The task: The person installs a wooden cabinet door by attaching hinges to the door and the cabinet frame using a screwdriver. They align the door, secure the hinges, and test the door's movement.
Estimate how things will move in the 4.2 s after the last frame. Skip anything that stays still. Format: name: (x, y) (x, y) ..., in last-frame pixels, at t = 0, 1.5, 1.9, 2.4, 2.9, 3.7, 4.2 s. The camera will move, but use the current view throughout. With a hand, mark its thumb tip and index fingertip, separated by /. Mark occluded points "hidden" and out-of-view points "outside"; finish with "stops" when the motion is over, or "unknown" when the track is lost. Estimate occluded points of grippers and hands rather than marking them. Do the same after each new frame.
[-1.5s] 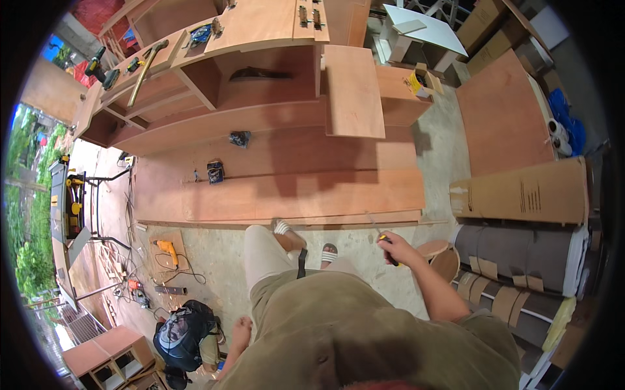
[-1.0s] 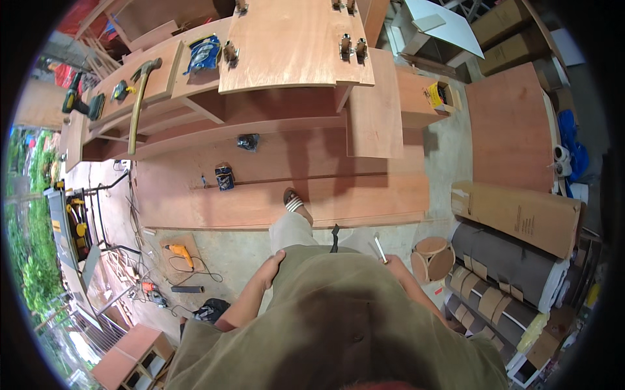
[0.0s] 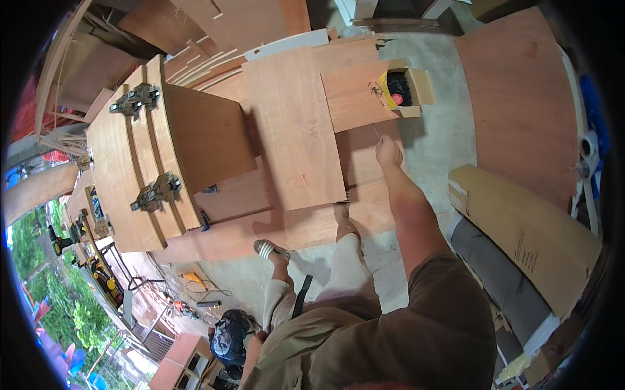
yellow and black screwdriver: (381, 140) (351, 246) (324, 265) (295, 307) (287, 276) (268, 213) (264, 199)
left hand: (271, 338)/(267, 337) (256, 322)/(261, 320) (235, 296)/(235, 292) (223, 311)/(222, 313) (230, 273)/(228, 274) (248, 203)/(250, 196) (253, 189)/(252, 187)
right hand: (381, 141)/(383, 143) (353, 251)/(353, 254) (324, 274)/(325, 272) (283, 308)/(285, 310) (280, 275)/(279, 277) (254, 199)/(256, 194) (258, 189)/(258, 188)

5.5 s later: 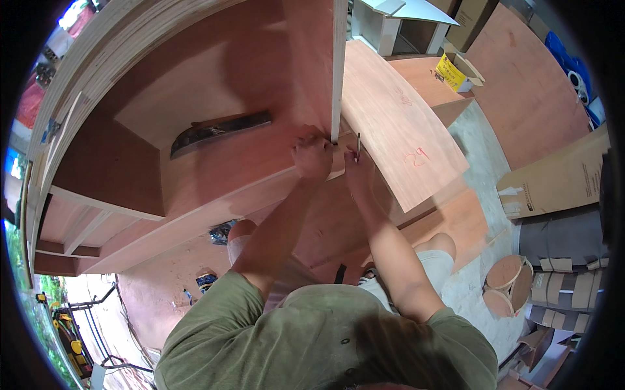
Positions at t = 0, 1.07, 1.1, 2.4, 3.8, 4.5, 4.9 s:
yellow and black screwdriver: (357, 156) (343, 179) (344, 180) (383, 187) (255, 7) hidden (440, 151)
large plywood door with two hinges: (141, 10) (141, 10) (141, 10) (141, 10) (132, 7) hidden outside
small black screw: (334, 143) hidden hidden (253, 157) stops
left hand: (329, 146)/(325, 146) (275, 139)/(270, 131) (274, 142)/(270, 134) (208, 165)/(199, 153) (47, 117)/(68, 95) (24, 193)/(40, 94) (58, 204)/(60, 118)
right hand: (350, 153)/(351, 150) (337, 153)/(336, 153) (337, 154)/(336, 155) (381, 150)/(377, 151) outside unknown

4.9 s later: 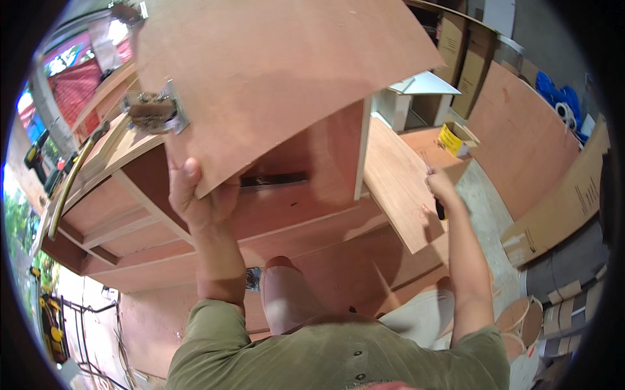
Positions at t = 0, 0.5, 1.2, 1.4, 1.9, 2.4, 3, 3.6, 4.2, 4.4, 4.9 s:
yellow and black screwdriver: (437, 202) (410, 183) (423, 194) stops
large plywood door with two hinges: (273, 63) (280, 84) (289, 28) (296, 15) (303, 18) (257, 62) (229, 61) (238, 79) (237, 69) (238, 69) (254, 71)
left hand: (187, 161)/(189, 113) (194, 189)/(198, 143) (228, 169)/(201, 106) (238, 160)/(207, 91) (237, 154)/(209, 78) (181, 156)/(183, 114) (100, 165)/(127, 135) (122, 129)/(150, 113) (150, 99)/(173, 93) (153, 101)/(177, 94) (158, 157)/(165, 160)
right hand: (431, 176)/(430, 172) (414, 187)/(411, 183) (423, 166)/(429, 146) (428, 139)/(437, 119) (451, 118)/(462, 95) (446, 150)/(457, 124) (432, 163)/(443, 135) (435, 172)/(443, 146) (434, 185)/(431, 164) (422, 188)/(411, 170) (378, 269)/(371, 250)

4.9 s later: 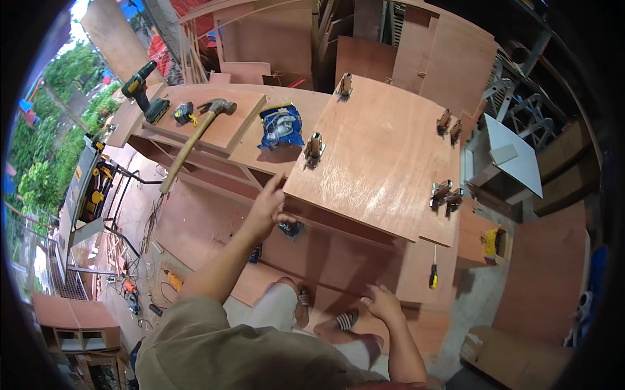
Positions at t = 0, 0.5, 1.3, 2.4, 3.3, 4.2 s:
small hinged plywood door marked 12: (124, 122) (124, 122) (124, 122) (126, 109) (43, 179) (94, 216)
left hand: (286, 194)/(287, 177) (262, 316)/(256, 305) (148, 203)/(157, 208) (126, 129)/(130, 129) (62, 264)/(60, 246) (61, 313)/(50, 291)
right hand: (366, 300)/(372, 287) (360, 333)/(369, 320) (358, 296)/(366, 290) (268, 282)/(282, 276) (180, 214)/(175, 197) (212, 164)/(214, 151)

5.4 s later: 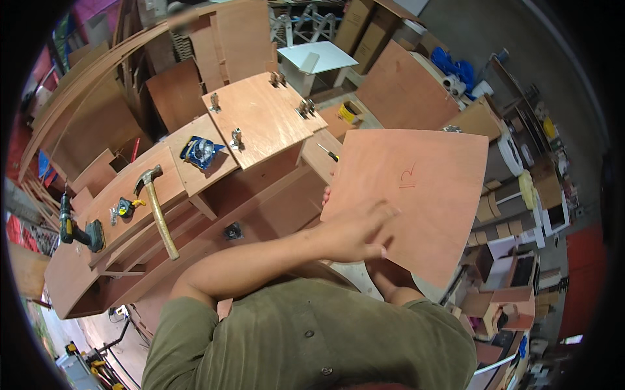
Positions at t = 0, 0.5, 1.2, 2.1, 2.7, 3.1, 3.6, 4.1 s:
small hinged plywood door marked 12: (408, 200) (403, 237) (366, 210) (354, 223) (361, 181) (364, 169) (364, 169) (353, 173)
left hand: (380, 253)/(396, 210) (335, 185)/(318, 163) (347, 198)/(342, 190) (364, 203)/(355, 199) (330, 160)/(328, 162) (325, 153)/(323, 150) (312, 146)/(323, 149) (306, 162)/(320, 163)
right hand: (358, 177)/(346, 166) (370, 216)/(358, 206) (325, 256)/(323, 259) (366, 251)/(373, 247) (387, 198)/(388, 191) (395, 187)/(390, 178) (404, 181)/(400, 171) (397, 187)/(397, 177)

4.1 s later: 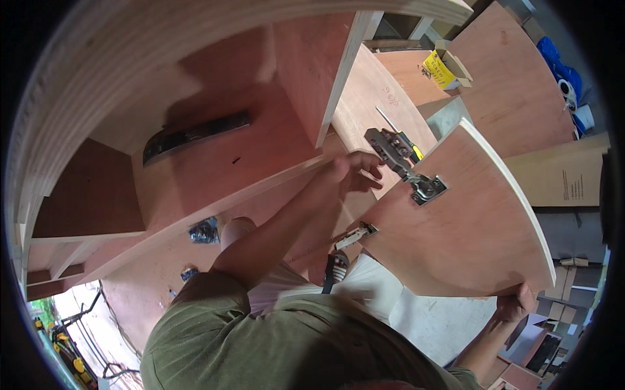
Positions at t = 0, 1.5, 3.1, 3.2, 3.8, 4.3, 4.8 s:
yellow and black screwdriver: (402, 136) (402, 136) (402, 136) (402, 136) (421, 137) (340, 250) (321, 248)
small hinged plywood door marked 12: (457, 224) (409, 235) (370, 245) (370, 245) (368, 244) (368, 246) (365, 249)
left hand: (336, 155)/(377, 161) (344, 263)/(333, 215) (316, 215)/(330, 208) (316, 215)/(329, 207) (325, 223)/(326, 205) (331, 225)/(330, 204) (333, 227)/(333, 203)
right hand: (526, 289)/(529, 256) (468, 238)/(460, 227) (438, 170)/(449, 159) (434, 167)/(444, 156) (442, 139)/(447, 137) (418, 226)/(425, 192) (378, 233)/(384, 205)

